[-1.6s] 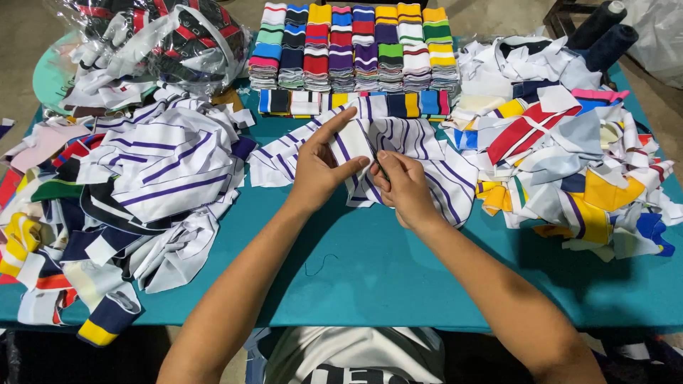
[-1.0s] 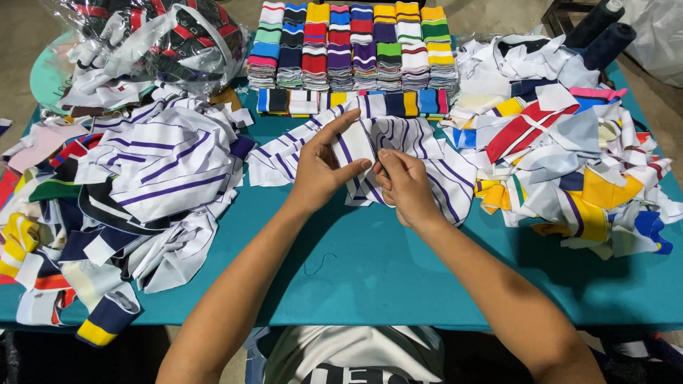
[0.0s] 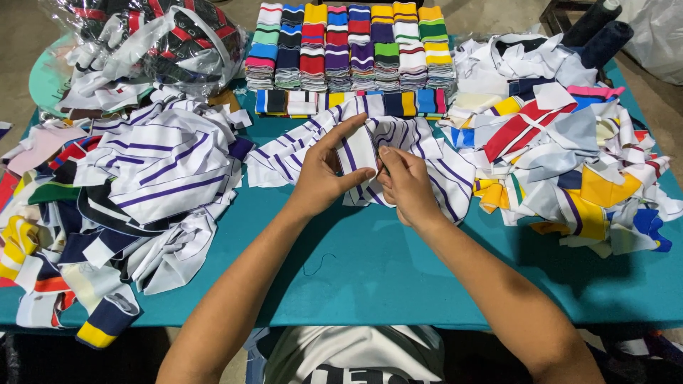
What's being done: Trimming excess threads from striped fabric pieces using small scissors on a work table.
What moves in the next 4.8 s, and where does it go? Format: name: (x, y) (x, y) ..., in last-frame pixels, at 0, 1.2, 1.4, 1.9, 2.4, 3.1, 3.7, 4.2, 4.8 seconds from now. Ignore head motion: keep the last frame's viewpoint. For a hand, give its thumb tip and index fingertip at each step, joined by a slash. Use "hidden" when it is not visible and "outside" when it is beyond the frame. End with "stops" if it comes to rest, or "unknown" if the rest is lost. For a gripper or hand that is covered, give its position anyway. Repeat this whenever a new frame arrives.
white fabric piece with purple stripes: (403, 142) (406, 139) (384, 162) (387, 162) (414, 136) (402, 141) (374, 154) (397, 138) (392, 144)
small red-handled thread scissors: (378, 157) (381, 150) (398, 149) (430, 134) (513, 85) (474, 76) (393, 147) (383, 164) (373, 170)
left hand: (374, 173)/(361, 113) (378, 179)/(367, 112) (369, 165)/(356, 110) (311, 122)/(309, 99) (356, 117)/(353, 85) (345, 126)/(355, 102) (341, 151)/(347, 130) (352, 160)/(361, 143) (353, 154)/(337, 105)
right hand: (383, 148)/(376, 171) (385, 145)/(379, 168) (404, 133)/(393, 161) (424, 142)/(424, 129) (501, 81)/(493, 73) (461, 79)/(467, 76) (401, 156)/(390, 131) (376, 174)/(375, 145) (375, 163)/(362, 184)

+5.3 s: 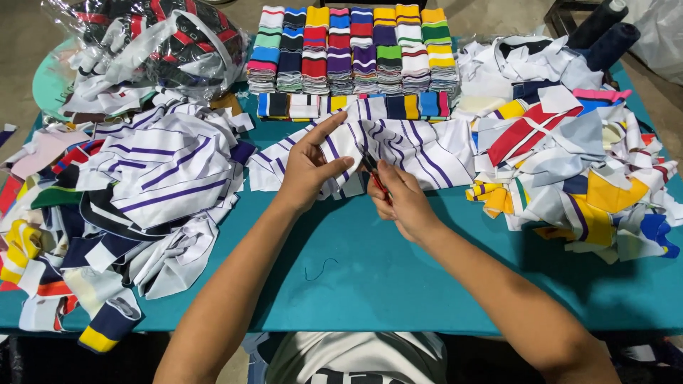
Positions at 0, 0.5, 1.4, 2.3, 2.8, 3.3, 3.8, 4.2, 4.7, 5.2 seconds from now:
small red-handled thread scissors: (375, 174) (373, 171) (371, 163) (372, 158) (370, 159) (370, 158) (372, 158) (374, 157) stops
left hand: (358, 164)/(345, 112) (361, 164)/(347, 112) (361, 163)/(343, 110) (364, 165)/(345, 111) (362, 166)/(342, 110) (363, 167)/(342, 109) (365, 169)/(346, 112) (369, 175)/(353, 115) (371, 181)/(355, 115) (371, 181)/(356, 116)
right hand: (381, 156)/(378, 195) (377, 156)/(375, 193) (378, 157)/(375, 181) (376, 158)/(371, 184) (375, 155)/(378, 189) (375, 156)/(381, 189) stops

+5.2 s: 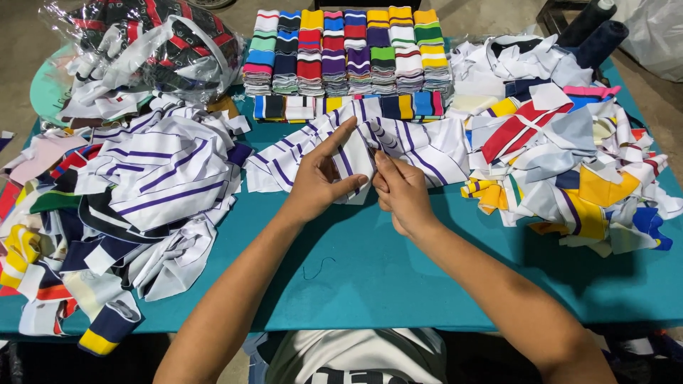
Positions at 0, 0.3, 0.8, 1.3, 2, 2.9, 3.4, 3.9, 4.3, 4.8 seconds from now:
white fabric piece with purple stripes: (397, 144) (398, 145) (398, 145) (399, 145) (380, 158) (394, 88) (393, 168) (387, 148) (395, 159) (406, 160)
small red-handled thread scissors: (374, 154) (374, 155) (375, 155) (376, 154) (414, 148) (418, 139) (421, 132) (392, 173) (374, 185) (379, 182)
left hand: (369, 180)/(353, 117) (371, 180)/(357, 117) (374, 182)/(361, 118) (376, 191)/(364, 122) (318, 143)/(320, 120) (322, 112)/(318, 49) (350, 164)/(350, 145) (329, 137)/(335, 119) (356, 158)/(343, 119) (364, 161)/(350, 108)
right hand: (378, 150)/(383, 186) (378, 151)/(383, 186) (378, 148)/(382, 184) (379, 147)/(384, 183) (411, 152)/(412, 144) (501, 48)/(501, 47) (435, 132)/(421, 132) (399, 160)/(384, 182) (377, 168)/(375, 208) (381, 165)/(380, 197)

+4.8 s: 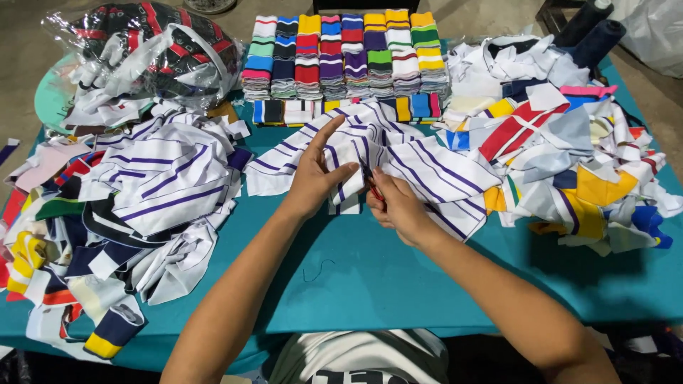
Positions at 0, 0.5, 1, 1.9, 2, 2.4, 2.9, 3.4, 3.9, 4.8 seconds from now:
white fabric piece with purple stripes: (399, 162) (395, 160) (392, 158) (394, 157) (394, 156) (395, 156) (396, 155) (397, 154) (397, 154) (377, 167)
small red-handled thread scissors: (374, 185) (370, 174) (368, 175) (368, 174) (368, 171) (368, 172) (372, 171) (374, 168) (372, 163) (415, 160)
left hand: (358, 165)/(343, 112) (362, 172)/(341, 116) (358, 168)/(336, 115) (358, 170)/(337, 116) (361, 173)/(340, 119) (363, 175)/(344, 120) (367, 180)/(349, 121) (369, 185)/(352, 125) (371, 189)/(359, 128) (310, 148)/(306, 127)
right hand: (375, 168)/(375, 199) (373, 165)/(373, 194) (371, 162)/(374, 196) (370, 162)/(371, 193) (369, 161)/(372, 191) (370, 160)/(372, 191) (373, 160)/(378, 190) (377, 160)/(376, 187) (379, 158)/(374, 185) (419, 168)/(415, 156)

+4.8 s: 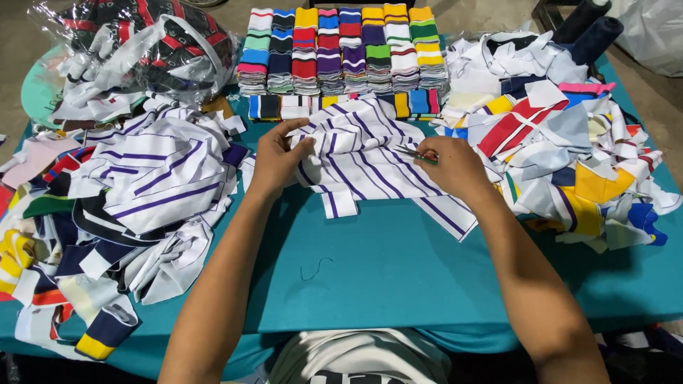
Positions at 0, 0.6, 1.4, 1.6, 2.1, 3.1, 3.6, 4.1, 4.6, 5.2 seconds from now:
white fabric piece with purple stripes: (379, 162) (377, 119) (392, 143) stops
small red-handled thread scissors: (417, 155) (470, 66) (366, 162) (361, 162) (362, 159) (362, 159) (364, 158) stops
left hand: (311, 142)/(307, 121) (279, 75)/(260, 43) (343, 146)/(316, 99) (344, 148)/(315, 99) (353, 154)/(320, 97) (357, 163)/(323, 97) (357, 165)/(325, 97) (359, 166)/(327, 98) (361, 171)/(332, 100) (365, 179)/(338, 101)
right hand: (421, 163)/(417, 151) (452, 75)/(451, 75) (372, 159)/(374, 197) (372, 158)/(362, 185) (371, 155)/(358, 177) (369, 154)/(360, 177) (369, 151)/(362, 176) (369, 152)/(365, 175) (371, 151)/(367, 176) (373, 150)/(371, 180)

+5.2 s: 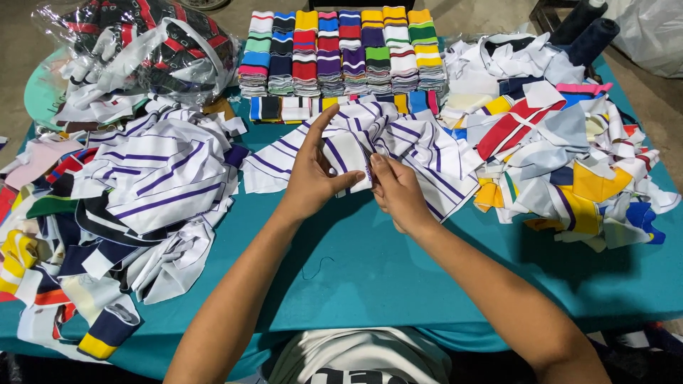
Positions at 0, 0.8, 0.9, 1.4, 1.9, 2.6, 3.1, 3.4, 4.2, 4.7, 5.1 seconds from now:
white fabric piece with purple stripes: (396, 143) (397, 143) (397, 143) (375, 150) (380, 131) (366, 141) (383, 144) (383, 144) (388, 145) stops
small red-handled thread scissors: (370, 159) (371, 157) (371, 157) (406, 159) (450, 121) (418, 130) (388, 162) (396, 168) (375, 167) stops
left hand: (367, 181)/(340, 103) (364, 187)/(346, 105) (363, 188)/(347, 107) (340, 149)/(327, 121) (311, 126)/(296, 89) (311, 129)/(305, 102) (350, 176)/(349, 130) (332, 147)/(330, 114) (358, 164)/(336, 114) (360, 165)/(334, 109) (356, 163)/(327, 108)
right hand: (375, 152)/(373, 181) (375, 153)/(370, 180) (375, 153)/(369, 179) (385, 162)/(399, 151) (436, 114)/(436, 107) (407, 125)/(407, 127) (391, 153)/(386, 171) (398, 159)/(397, 182) (382, 167)/(375, 184) (381, 167)/(373, 183) (380, 168)/(367, 180)

